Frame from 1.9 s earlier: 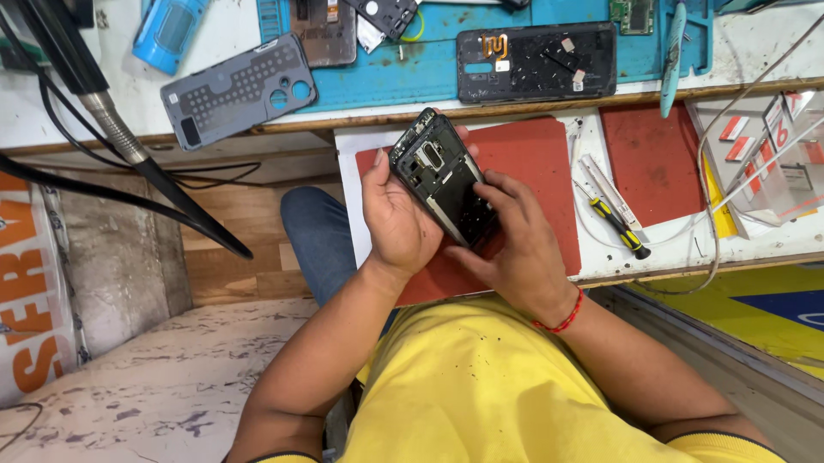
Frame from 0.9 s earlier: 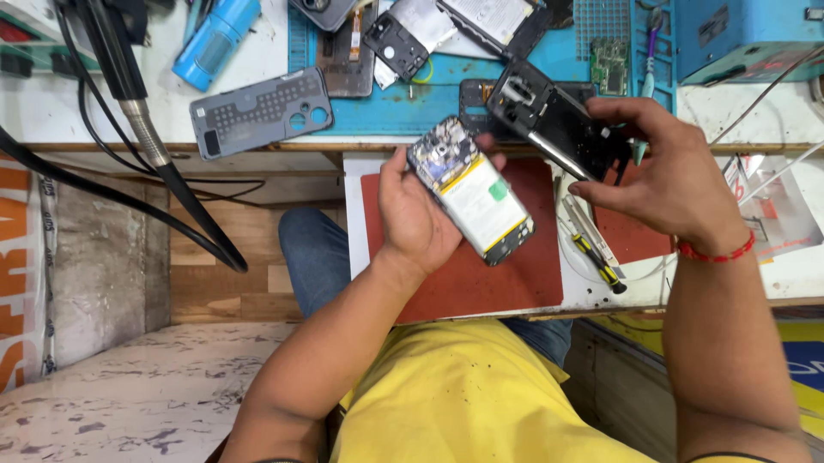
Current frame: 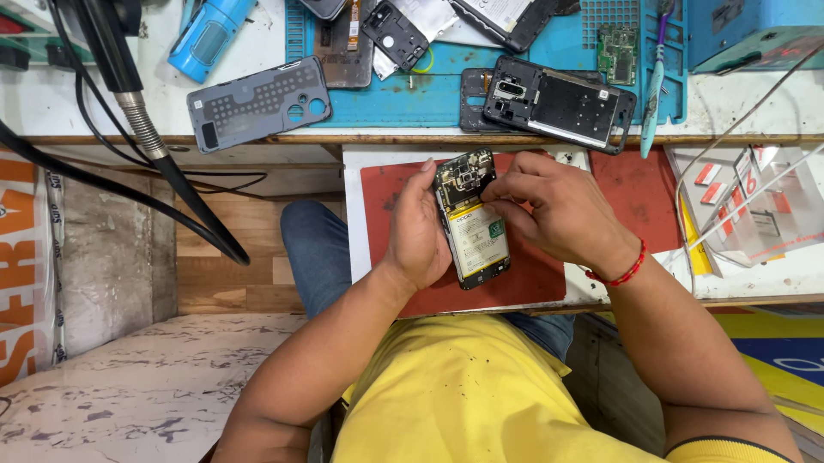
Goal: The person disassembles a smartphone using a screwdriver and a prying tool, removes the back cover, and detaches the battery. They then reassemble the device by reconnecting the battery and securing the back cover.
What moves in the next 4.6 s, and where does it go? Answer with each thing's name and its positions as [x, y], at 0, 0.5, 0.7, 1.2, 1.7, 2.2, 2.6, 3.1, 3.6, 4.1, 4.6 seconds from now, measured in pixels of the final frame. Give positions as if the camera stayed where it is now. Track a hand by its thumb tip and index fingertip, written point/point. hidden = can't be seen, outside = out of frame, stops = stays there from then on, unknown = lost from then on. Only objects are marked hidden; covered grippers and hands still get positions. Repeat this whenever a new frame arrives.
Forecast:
opened phone with exposed battery: [471, 219] [471, 222] [464, 215] [456, 213] [449, 211] [452, 210] [461, 216] [466, 207] [475, 197] [448, 212] [449, 217]
left hand: [427, 162]/[475, 163] [438, 166]/[484, 173] [411, 164]/[475, 154] [397, 173]/[471, 162] [385, 172]/[457, 155] [398, 181]/[465, 156] [416, 200]/[482, 164] [439, 191]/[491, 158] [479, 222]/[504, 174] [399, 196]/[463, 167] [387, 195]/[469, 175]
right hand: [494, 208]/[488, 196] [495, 213]/[503, 199] [496, 221]/[517, 203] [482, 224]/[491, 210] [479, 227]/[484, 208] [482, 220]/[489, 214] [497, 211]/[504, 208] [480, 218]/[488, 209] [489, 225]/[493, 218] [476, 214]/[481, 206] [485, 209]/[485, 208]

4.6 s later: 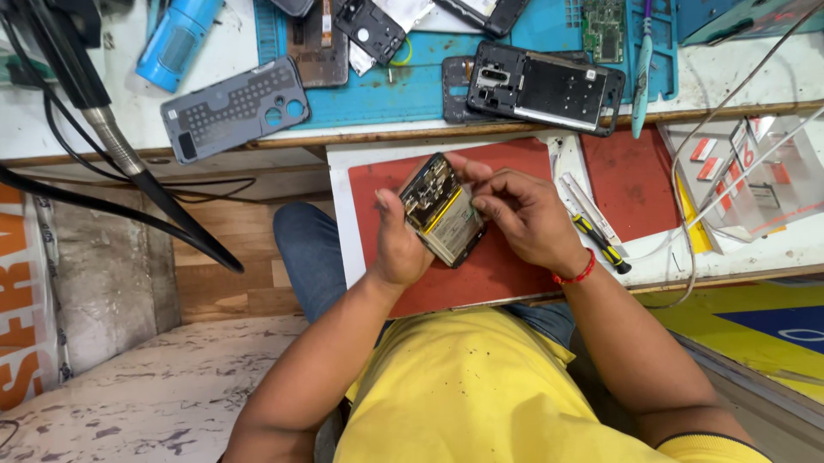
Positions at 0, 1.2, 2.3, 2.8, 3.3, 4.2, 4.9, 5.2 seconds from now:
opened phone with exposed battery: [442, 210] [457, 189] [473, 197] [480, 199] [471, 205] [521, 183] [488, 216] [499, 238]
left hand: [375, 192]/[459, 164] [414, 155]/[469, 146] [462, 167]/[504, 156] [466, 156]/[506, 151] [454, 161]/[500, 150] [458, 200]/[483, 174] [447, 194]/[449, 164] [377, 177]/[382, 163]
right hand: [479, 198]/[479, 196] [504, 202]/[507, 192] [488, 219]/[503, 207] [493, 208]/[496, 195] [487, 213]/[500, 206] [534, 229]/[537, 216] [512, 255]/[505, 238] [510, 240]/[507, 223]

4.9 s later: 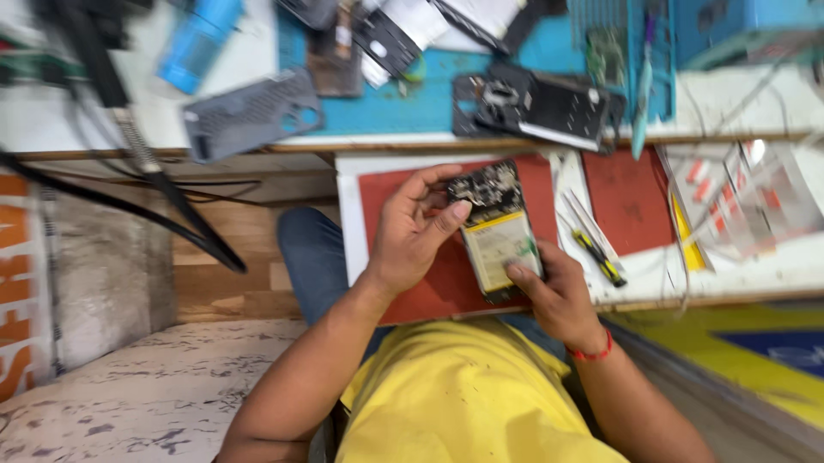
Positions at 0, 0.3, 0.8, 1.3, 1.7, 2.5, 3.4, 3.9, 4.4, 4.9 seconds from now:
opened phone with exposed battery: [497, 229] [499, 253] [484, 229] [486, 240] [515, 203] [718, 205] stops
black smartphone: hidden outside outside outside outside [455, 214] [440, 225] [443, 216] [444, 218] [427, 202]
phone case with blue printed back: hidden hidden hidden hidden hidden [460, 208] [440, 222] [441, 215] [441, 220] [426, 204]
left hand: [455, 206]/[457, 178] [390, 187]/[394, 174] [15, 88]/[9, 69] unknown
right hand: [512, 268]/[506, 251] [508, 254]/[505, 237] [497, 229]/[497, 215] [511, 248]/[507, 235] [543, 234]/[532, 220] [737, 225]/[744, 210] [470, 241]/[470, 218] [464, 250]/[473, 210] [484, 242]/[483, 217] [495, 239]/[483, 221]

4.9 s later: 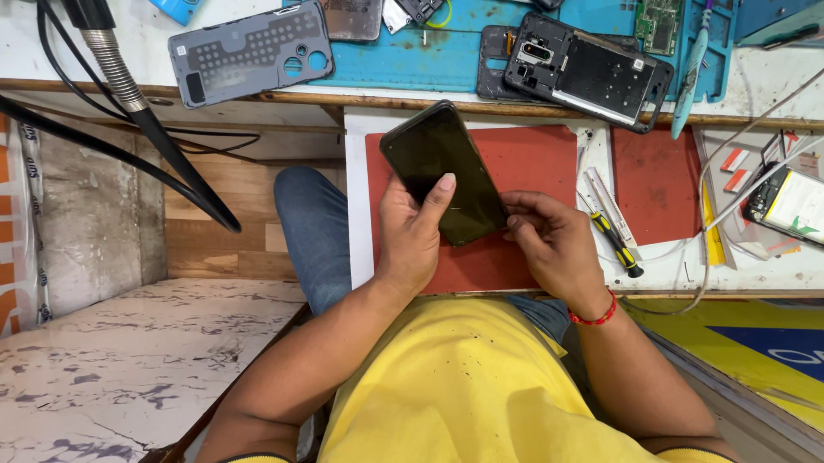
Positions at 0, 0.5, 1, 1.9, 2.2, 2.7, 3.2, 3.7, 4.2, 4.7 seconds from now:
black smartphone: [444, 174] [443, 172] [445, 210] [443, 229] [454, 211] [450, 198] [449, 212] [446, 185] [436, 181] [439, 185]
phone case with blue printed back: [447, 174] [446, 172] [444, 177] [446, 189] [543, 151] [532, 169] [516, 168] stops
left hand: [447, 178]/[447, 159] [441, 177]/[439, 152] [490, 249]/[478, 179] [471, 243]/[484, 191] [437, 216]/[488, 211] [404, 171]/[480, 185] [465, 221]/[461, 188] [378, 145]/[467, 135] [372, 137]/[463, 132] [375, 136]/[471, 135]
right hand: [516, 218]/[504, 197] [516, 229]/[499, 201] [504, 250]/[505, 227] [505, 237]/[510, 232] [618, 185]/[633, 181] [591, 204]/[586, 182] [538, 221]/[554, 192] [491, 236]/[482, 211] [530, 207]/[518, 195] [521, 211]/[512, 200]

